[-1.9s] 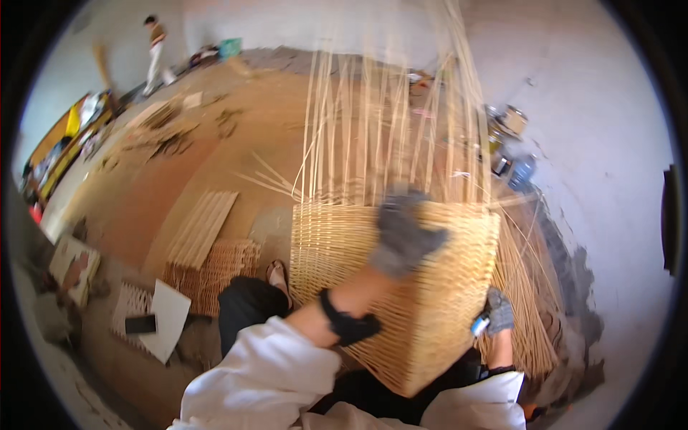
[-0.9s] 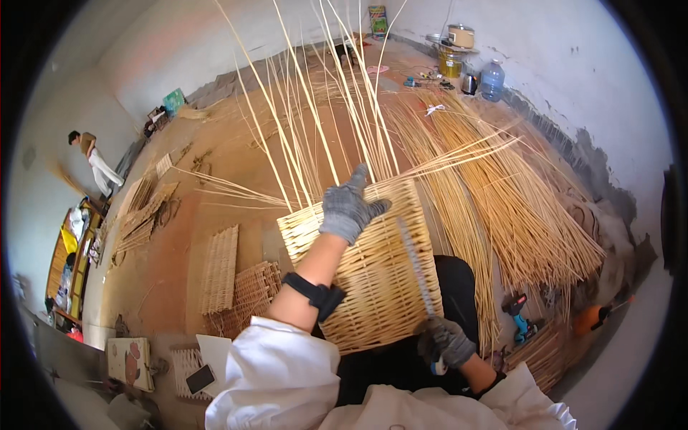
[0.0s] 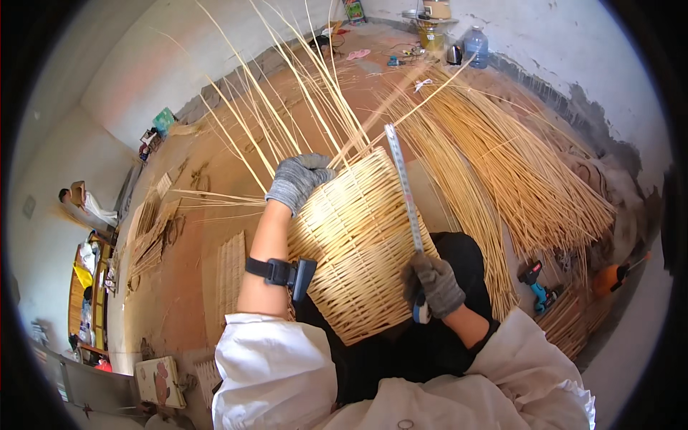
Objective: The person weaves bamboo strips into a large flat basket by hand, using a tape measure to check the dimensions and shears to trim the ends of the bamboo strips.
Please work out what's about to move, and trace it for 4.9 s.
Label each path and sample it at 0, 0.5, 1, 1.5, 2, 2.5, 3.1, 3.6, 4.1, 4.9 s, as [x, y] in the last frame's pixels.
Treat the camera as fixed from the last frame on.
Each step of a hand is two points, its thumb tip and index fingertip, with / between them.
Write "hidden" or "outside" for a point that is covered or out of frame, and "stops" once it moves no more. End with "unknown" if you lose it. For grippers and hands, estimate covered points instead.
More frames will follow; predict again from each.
woven bamboo basket: [357, 245] [367, 248] [366, 249] [366, 254] [365, 255] [368, 257] [368, 257] [374, 259] [371, 259] [372, 235]
blue and white tape measure: [421, 312] [409, 338] [414, 363] [422, 357] [440, 230] [417, 200] [472, 213] [463, 239] [495, 290] [517, 189]
left hand: [333, 173]/[326, 160] [335, 178]/[326, 166] [334, 181]/[334, 160] [336, 174]/[328, 164] [372, 175]/[367, 169] [372, 179]/[367, 170] [371, 180]/[367, 174] [376, 184]/[374, 176] [383, 195]/[357, 181] [237, 256]/[232, 249]
right hand: [419, 261]/[406, 281] [384, 285]/[381, 313] [403, 330]/[396, 331] [417, 328]/[412, 330] [427, 184]/[423, 183] [389, 160]/[394, 162] [438, 178]/[436, 179] [436, 200]/[434, 199] [486, 253]/[481, 258] [494, 146]/[498, 158]

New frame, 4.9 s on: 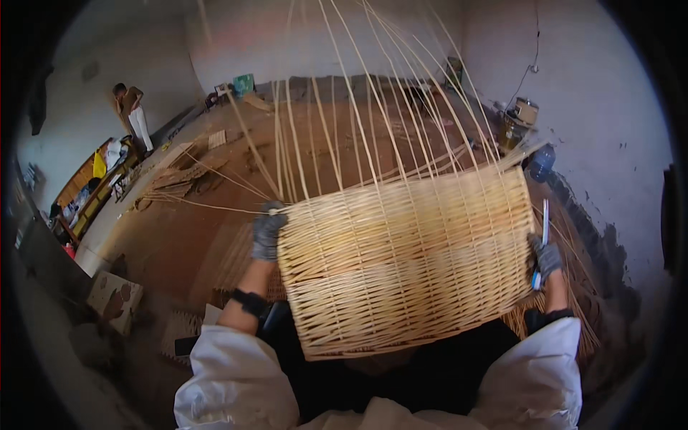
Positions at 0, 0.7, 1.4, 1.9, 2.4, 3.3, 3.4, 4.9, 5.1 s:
woven bamboo basket: [406, 263] [403, 292] [410, 251] [404, 286] [405, 282] [400, 295] [400, 295] [398, 294] [395, 291]
blue and white tape measure: [536, 279] [498, 339] [415, 338] [417, 365] [417, 364] [344, 369] [343, 371] [501, 329] [506, 330]
left hand: [282, 218]/[280, 210] [323, 233]/[317, 220] [380, 246]/[382, 245] [373, 222]/[362, 219] [382, 221]/[366, 216] [365, 226]/[363, 225] [365, 226]/[364, 225] [350, 235]/[347, 210] [317, 227]/[314, 215]
right hand: [532, 236]/[531, 248] [501, 303]/[509, 296] [391, 305]/[392, 307] [413, 335]/[405, 342] [412, 335]/[403, 341] [351, 342]/[341, 345] [349, 344]/[340, 346] [510, 308]/[506, 311] [517, 304]/[511, 306]

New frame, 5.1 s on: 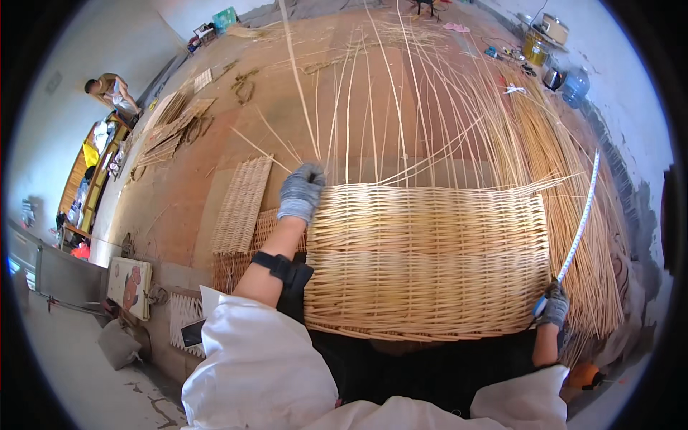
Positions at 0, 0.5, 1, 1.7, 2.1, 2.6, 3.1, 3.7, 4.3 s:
blue and white tape measure: [540, 307] [362, 359] [332, 378] [331, 375] [334, 375] [421, 328] [420, 328] [359, 383] [400, 360]
left hand: [325, 185]/[320, 168] [320, 196]/[320, 186] [339, 199]/[338, 183] [331, 194]/[340, 181] [325, 197]/[329, 181] [357, 188]/[351, 188] [360, 174]/[347, 180] [362, 186]/[364, 177] [373, 186]/[362, 178]
right hand: [556, 280]/[549, 281] [354, 325]/[347, 331] [331, 345]/[326, 347] [329, 346]/[324, 345] [332, 344]/[324, 344] [430, 299]/[420, 299] [429, 302]/[419, 302] [358, 352]/[349, 353] [412, 327]/[402, 327]

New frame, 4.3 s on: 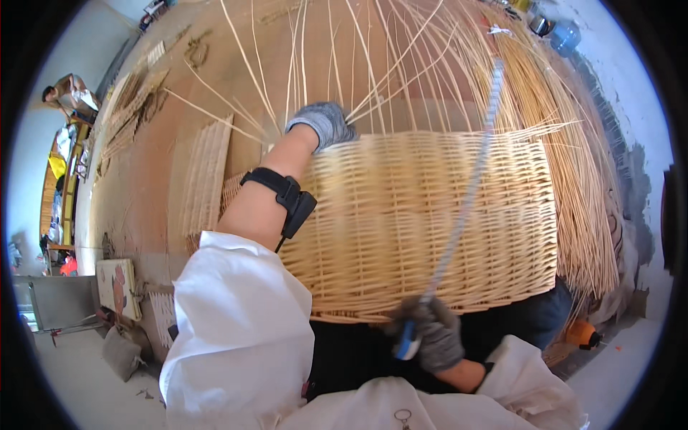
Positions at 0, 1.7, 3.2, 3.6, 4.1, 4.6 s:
woven bamboo basket: [419, 224] [425, 221] [433, 213] [432, 207] [458, 212] [439, 214]
blue and white tape measure: [406, 344] [402, 361] [451, 337] [456, 340] [452, 345] [442, 357]
left hand: [350, 132]/[337, 124] [391, 132]/[369, 121] [416, 115]/[402, 96] [391, 91]/[384, 102] [382, 82]/[386, 81] [412, 124]/[399, 119]
right hand: [416, 305]/[404, 304] [399, 328]/[388, 329] [459, 306]/[447, 304] [463, 305]/[450, 304] [453, 309]/[438, 314] [438, 323]/[425, 327]

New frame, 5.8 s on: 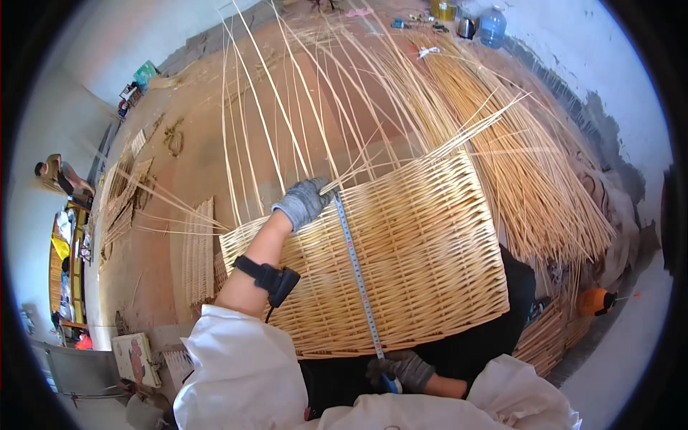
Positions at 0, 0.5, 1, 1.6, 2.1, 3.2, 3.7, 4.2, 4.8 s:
blue and white tape measure: [391, 384] [413, 383] [404, 380] [448, 351] [444, 355] [394, 382] [393, 380] [446, 367] [441, 371]
left hand: [333, 189]/[327, 184] [344, 181]/[335, 167] [352, 182]/[339, 173] [358, 177]/[343, 151] [354, 151]/[344, 150] [346, 180]/[349, 162] [353, 181]/[351, 166] [378, 163]/[369, 157] [371, 167]/[357, 162]
right hand: [379, 359]/[372, 359] [401, 352]/[394, 356] [394, 349]/[389, 351] [450, 318]/[443, 322] [445, 325]/[436, 326] [387, 353]/[381, 348] [382, 358]/[374, 356] [440, 330]/[431, 335] [429, 338]/[421, 345]

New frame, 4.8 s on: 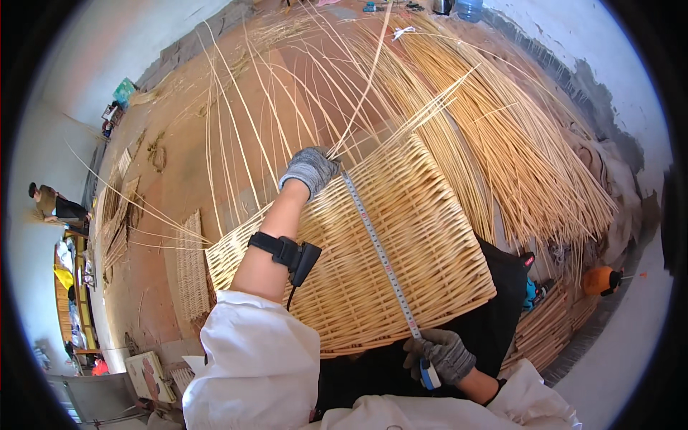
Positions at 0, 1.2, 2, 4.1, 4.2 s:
woven bamboo basket: [360, 249] [355, 252] [356, 258] [350, 262] [351, 269]
blue and white tape measure: [429, 376] [436, 372] [394, 389] [452, 369] [454, 372]
left hand: [339, 164]/[326, 160] [336, 164]/[324, 165] [320, 183]/[320, 168] [342, 160]/[329, 151] [341, 160]/[326, 150]
right hand: [414, 343]/[407, 349] [432, 336]/[423, 338] [384, 356]/[378, 354] [452, 340]/[441, 340] [455, 341]/[443, 341]

